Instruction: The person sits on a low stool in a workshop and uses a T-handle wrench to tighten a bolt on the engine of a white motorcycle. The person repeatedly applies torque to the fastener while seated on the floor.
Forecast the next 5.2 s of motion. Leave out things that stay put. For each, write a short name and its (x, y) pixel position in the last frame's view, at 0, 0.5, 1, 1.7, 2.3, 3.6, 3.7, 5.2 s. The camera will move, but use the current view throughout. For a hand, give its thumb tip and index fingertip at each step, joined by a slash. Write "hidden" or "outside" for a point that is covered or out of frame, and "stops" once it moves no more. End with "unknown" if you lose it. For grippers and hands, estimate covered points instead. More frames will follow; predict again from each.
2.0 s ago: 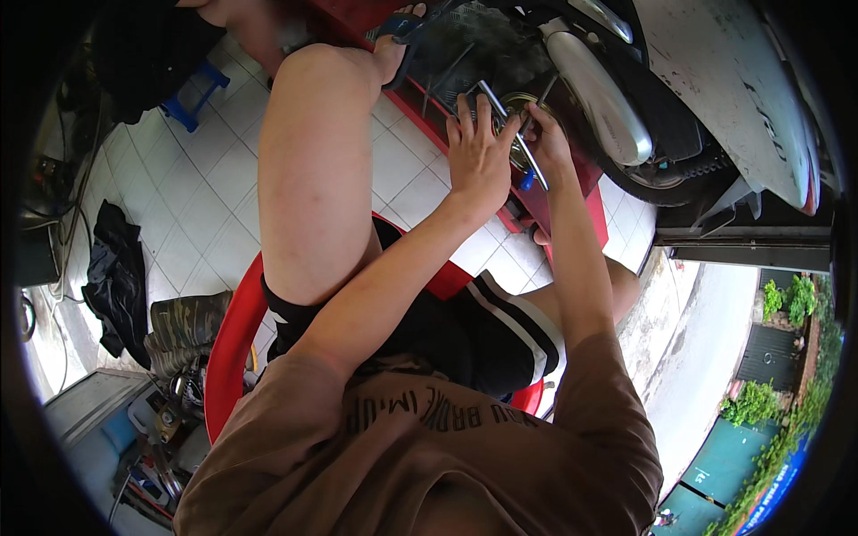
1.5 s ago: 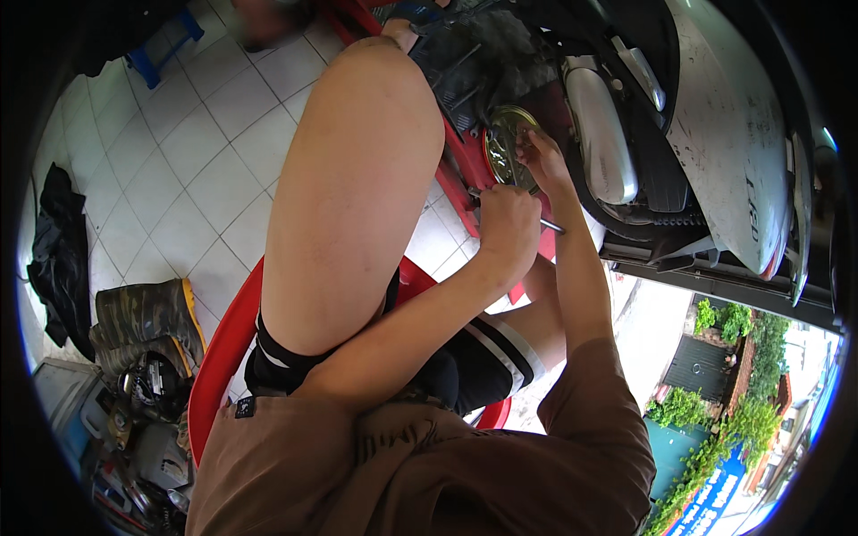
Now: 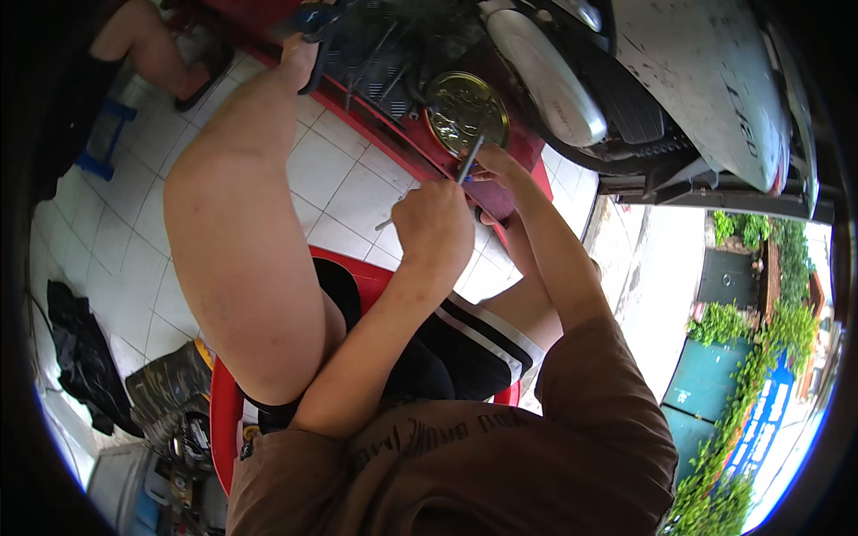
metal T-handle wrench: (453, 185) (472, 200) (500, 187) (528, 197) (529, 195) (531, 197) (532, 196) (521, 192)
left hand: (460, 203)/(448, 209) (481, 233)/(474, 222) (481, 199)/(470, 180) (495, 234)/(490, 206) (491, 232)/(489, 205) (500, 233)/(493, 214) (500, 232)/(494, 213) (471, 185)/(487, 214)
right hand: (468, 147)/(464, 158) (481, 171)/(456, 169) (507, 172)/(498, 170) (529, 177)/(529, 189) (528, 175)/(531, 187) (527, 178)/(524, 178) (528, 178)/(525, 179) (515, 184)/(521, 180)

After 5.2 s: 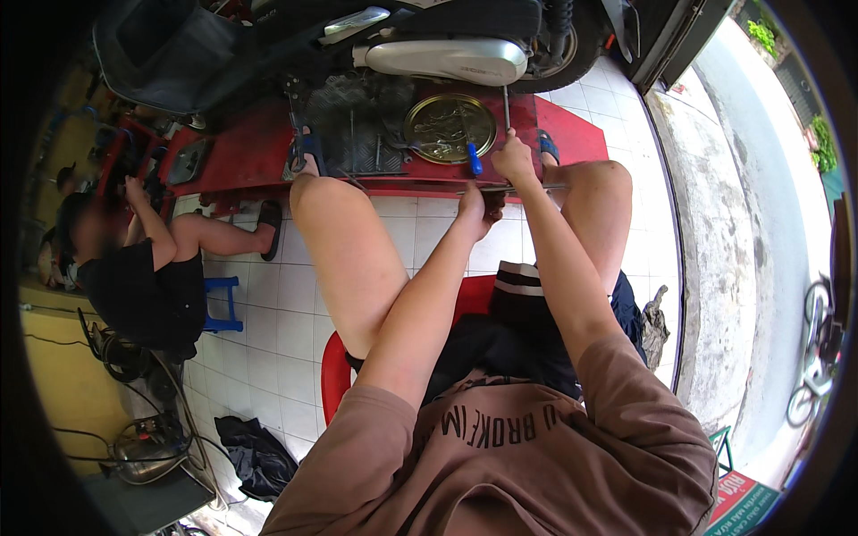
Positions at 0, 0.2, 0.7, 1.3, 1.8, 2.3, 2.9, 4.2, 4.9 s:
metal T-handle wrench: (508, 150) (489, 147) (486, 147) (481, 145) (486, 153) (484, 151) (486, 149) (487, 137) (483, 145)
left hand: (467, 177)/(496, 188) (446, 174)/(469, 182) (454, 183)/(432, 191) (503, 189)/(511, 182) (467, 182)/(460, 169) (510, 188)/(507, 181) (510, 198)/(507, 179) (494, 192)/(467, 162) (497, 190)/(464, 167)
right hand: (496, 148)/(504, 141) (483, 145)/(481, 154) (476, 144)/(472, 152) (477, 139)/(474, 144) (484, 147)/(478, 149) (484, 152)/(479, 154) (483, 138)/(481, 140) (484, 129)/(483, 132) (486, 128)/(483, 133)

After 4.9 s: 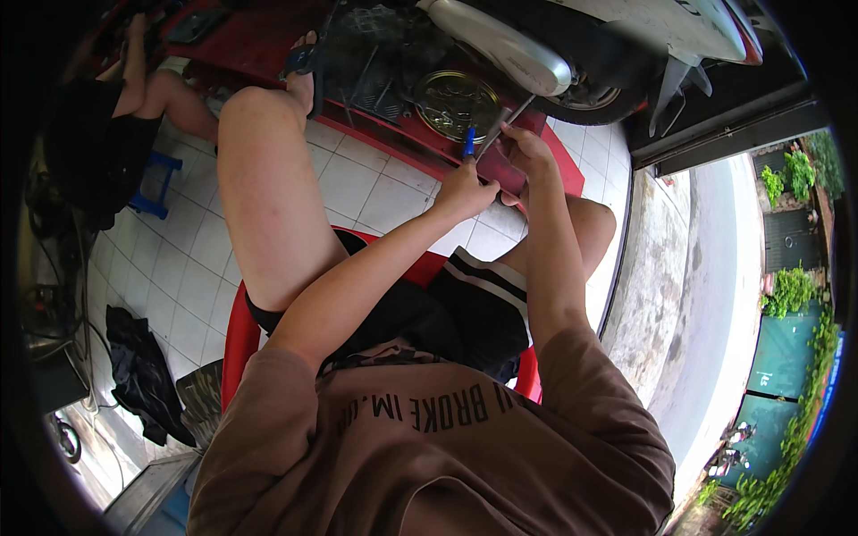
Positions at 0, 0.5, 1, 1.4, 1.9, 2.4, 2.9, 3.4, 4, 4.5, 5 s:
metal T-handle wrench: (495, 137) (493, 142) (491, 140) (492, 143) (499, 135) (499, 135) (494, 127) (501, 126) (513, 137) (536, 135) (517, 130)
left hand: (490, 181)/(469, 146) (500, 184)/(495, 171) (499, 186)/(488, 152) (483, 170)/(460, 137) (501, 168)/(507, 144) (437, 170)/(432, 157) (440, 176)/(447, 138) (465, 189)/(475, 156) (429, 151)/(432, 135) (515, 176)/(511, 175) (513, 171)/(526, 147)
right hand: (503, 124)/(499, 127) (507, 122)/(502, 123) (505, 120)/(500, 124) (502, 122)/(501, 126) (507, 115)/(507, 121) (511, 119)/(504, 121) (508, 115)/(500, 111) (511, 117)/(507, 110) (520, 119)/(512, 116) (538, 115)/(531, 115) (522, 132)/(511, 132)

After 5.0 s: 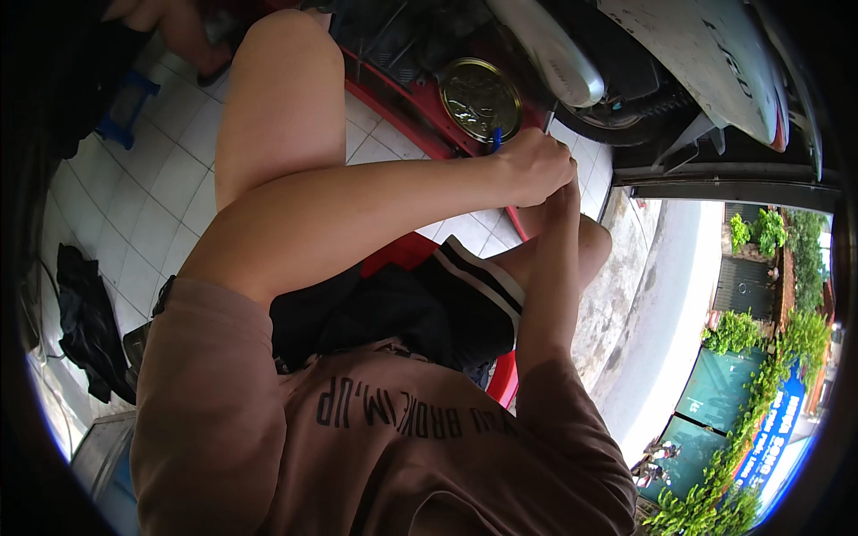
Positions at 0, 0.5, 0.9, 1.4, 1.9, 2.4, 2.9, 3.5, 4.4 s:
metal T-handle wrench: (546, 134) (515, 139) (510, 135) (511, 133) (510, 134) (519, 129) (528, 124) (533, 123) (516, 129)
left hand: (535, 175)/(553, 154) (466, 169)/(493, 121) (472, 176)/(512, 156) (462, 176)/(499, 146) (490, 194)/(503, 151) (514, 174)/(515, 155) (498, 174)/(515, 140) (511, 175)/(539, 136) (505, 155)/(529, 149)
right hand: (546, 135)/(535, 131) (525, 127)/(518, 126) (517, 124)/(511, 123) (522, 121)/(517, 120) (522, 122)/(517, 118) (527, 116)/(523, 113) (534, 112)/(530, 108) (532, 109)/(527, 109) (515, 127)/(508, 124)

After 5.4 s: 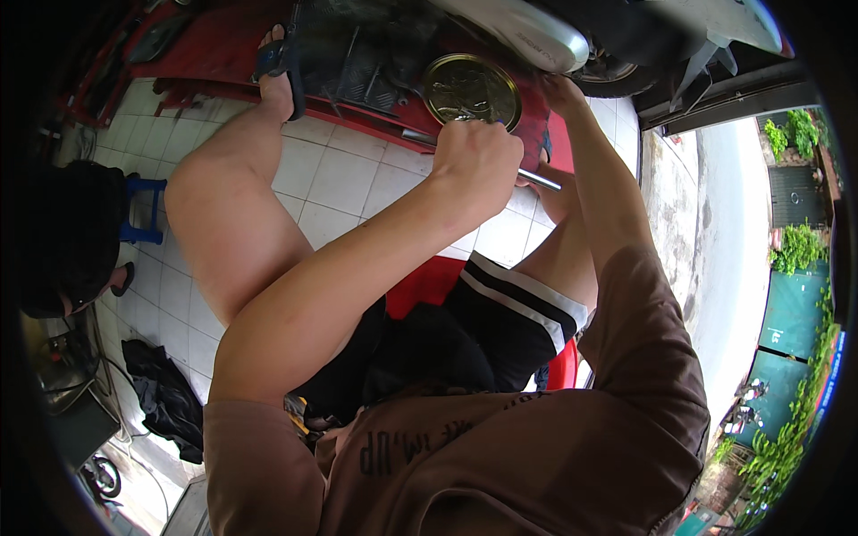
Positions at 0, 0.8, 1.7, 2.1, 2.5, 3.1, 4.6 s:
metal T-handle wrench: (485, 154) (474, 102) (576, 139) (580, 141) (576, 139) (563, 134) (556, 123)
left hand: (497, 173)/(488, 168) (508, 111)/(484, 109) (586, 182)/(580, 172) (589, 182)/(592, 158) (586, 181)/(585, 154) (563, 178)/(561, 158) (557, 160)/(534, 167)
right hand: (545, 69)/(539, 66) (474, 105)/(472, 133) (580, 106)/(563, 103) (585, 105)/(570, 99) (581, 103)/(569, 103) (560, 105)/(562, 103) (550, 106)/(547, 111)

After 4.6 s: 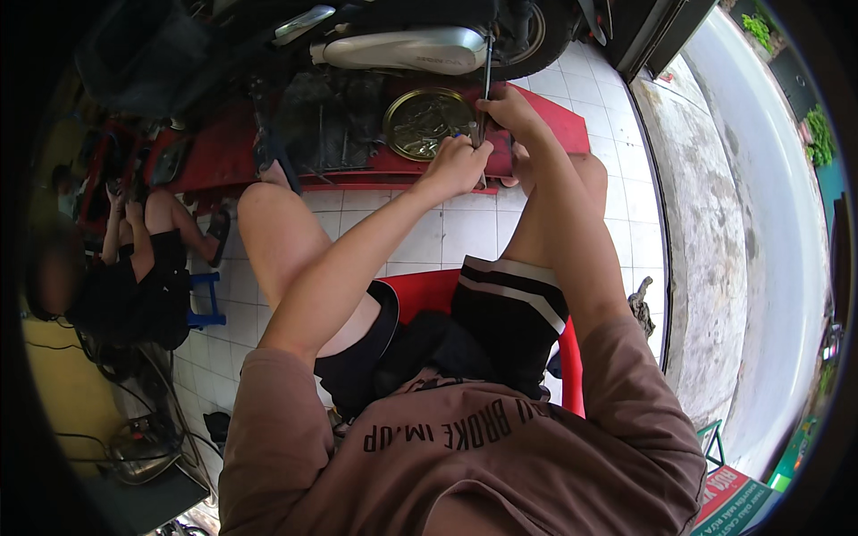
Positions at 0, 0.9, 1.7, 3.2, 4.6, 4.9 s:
metal T-handle wrench: (483, 114) (460, 120) (458, 113) (464, 115) (461, 105) (454, 112)
left hand: (488, 146)/(477, 162) (410, 146)/(405, 141) (477, 189)/(474, 137) (470, 154)/(476, 139) (450, 190)/(429, 141) (456, 166)/(428, 110)
right hand: (476, 102)/(480, 107) (454, 107)/(456, 120) (459, 90)/(461, 103) (471, 83)/(480, 100) (461, 93)/(457, 106) (461, 93)/(461, 107)

